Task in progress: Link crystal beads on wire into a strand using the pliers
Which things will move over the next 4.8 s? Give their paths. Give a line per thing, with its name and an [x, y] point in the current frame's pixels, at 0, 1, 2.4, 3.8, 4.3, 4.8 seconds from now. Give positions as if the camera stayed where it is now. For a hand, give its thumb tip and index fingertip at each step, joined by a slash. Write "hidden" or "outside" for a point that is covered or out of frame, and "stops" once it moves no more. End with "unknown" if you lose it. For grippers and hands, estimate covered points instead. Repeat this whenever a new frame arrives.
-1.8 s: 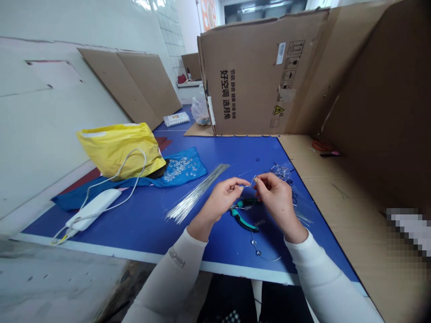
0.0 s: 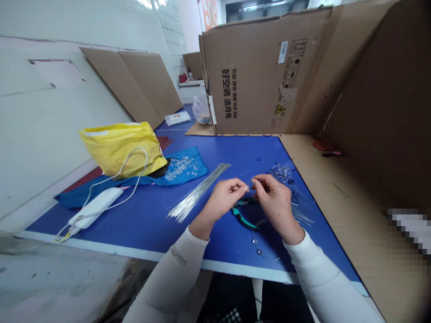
right hand: [254, 181]/[252, 181] [251, 180]/[252, 185] [250, 180]/[253, 185] [251, 179]/[255, 185] [255, 178]/[261, 186] [256, 177]/[261, 188]

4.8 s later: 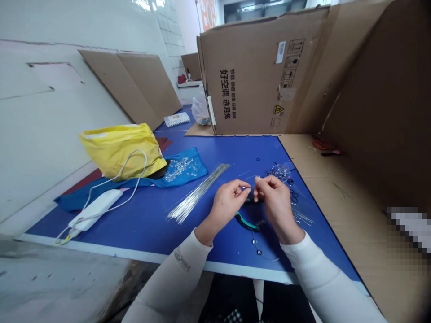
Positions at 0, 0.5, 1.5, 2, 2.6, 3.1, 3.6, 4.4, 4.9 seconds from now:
green-handled needle-nose pliers: [240, 216] [240, 216] [240, 216] [240, 216] [240, 216] [240, 216] [233, 218] [247, 201] [245, 201]
crystal bead strand on wire: [258, 222] [258, 223] [240, 202] [237, 219] [234, 225] [231, 226] [222, 206] [220, 195] [225, 197]
left hand: [248, 190]/[250, 190] [248, 188]/[249, 189] [241, 191]/[249, 196] [240, 204]/[244, 203] [241, 210]/[244, 209] [237, 209]/[241, 208] [218, 191]/[223, 190] [219, 182]/[222, 184] [220, 185]/[224, 188]
right hand: [256, 177]/[261, 188] [255, 179]/[258, 187] [246, 203]/[241, 202] [242, 218]/[235, 211] [242, 223]/[234, 217] [242, 225]/[231, 218] [244, 222]/[243, 207] [256, 208]/[251, 199] [254, 209]/[249, 208]

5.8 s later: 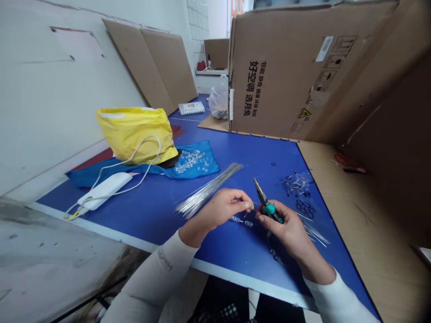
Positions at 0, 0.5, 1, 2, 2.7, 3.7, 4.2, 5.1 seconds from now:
crystal bead strand on wire: [248, 223] [251, 226] [252, 226] [257, 226] [254, 230] [248, 232] [248, 234] [251, 230]
left hand: [251, 204]/[253, 208] [252, 206]/[254, 209] [252, 198]/[252, 207] [256, 203]/[253, 205] [249, 191]/[247, 200] [244, 188]/[241, 197] stops
right hand: [257, 215]/[259, 212] [260, 212]/[262, 211] [261, 211]/[263, 210] [264, 210]/[266, 209] [270, 212]/[267, 208] [264, 217]/[264, 207] [265, 217]/[264, 209] [262, 221]/[264, 214]

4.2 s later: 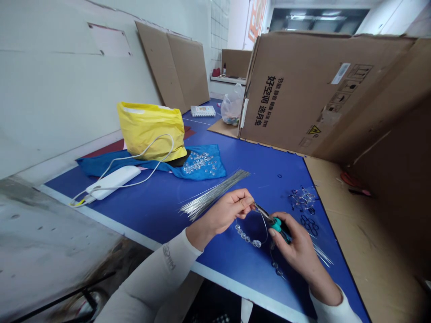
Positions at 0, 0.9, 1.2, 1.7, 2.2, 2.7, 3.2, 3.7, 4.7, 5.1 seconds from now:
crystal bead strand on wire: [256, 243] [260, 239] [258, 236] [256, 229] [257, 232] [257, 233] [256, 232] [256, 217] [254, 205] [263, 219]
left hand: [257, 199]/[251, 207] [256, 199]/[251, 208] [255, 196]/[250, 206] [252, 195]/[251, 205] [255, 198]/[252, 208] [254, 198]/[252, 209] [253, 195]/[251, 206] [248, 193]/[251, 202] [251, 197]/[253, 202] [257, 206]/[257, 211]
right hand: [271, 228]/[271, 220] [268, 231]/[270, 225] [266, 230]/[270, 223] [269, 229]/[269, 221] [269, 229]/[270, 222] [270, 231]/[270, 223] [269, 229]/[269, 222] [274, 219]/[276, 214] [268, 226]/[264, 226] [265, 223]/[265, 217]

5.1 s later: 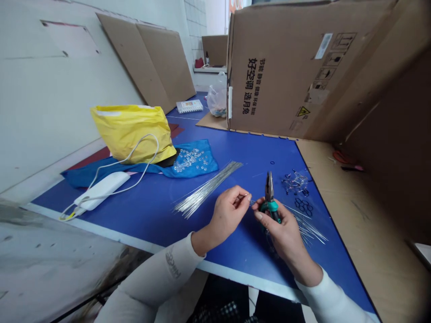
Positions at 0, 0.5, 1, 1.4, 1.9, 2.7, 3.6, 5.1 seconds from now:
green-handled needle-nose pliers: [270, 205] [278, 202] [277, 199] [278, 199] [283, 198] [270, 204] [269, 205] [275, 203]
crystal bead strand on wire: [255, 208] [258, 210] [259, 214] [259, 214] [268, 229] [260, 221] stops
left hand: [248, 196]/[248, 201] [252, 199]/[252, 205] [252, 201]/[254, 204] [252, 200]/[255, 205] [259, 208]/[262, 209] [251, 197]/[251, 200] [247, 192]/[248, 199] [250, 195]/[247, 193]
right hand: [256, 212]/[257, 206] [263, 207]/[264, 203] [263, 204]/[265, 202] [265, 203]/[266, 202] [272, 202]/[271, 198] [264, 210]/[264, 207] [265, 210]/[262, 204] [268, 207]/[267, 202]

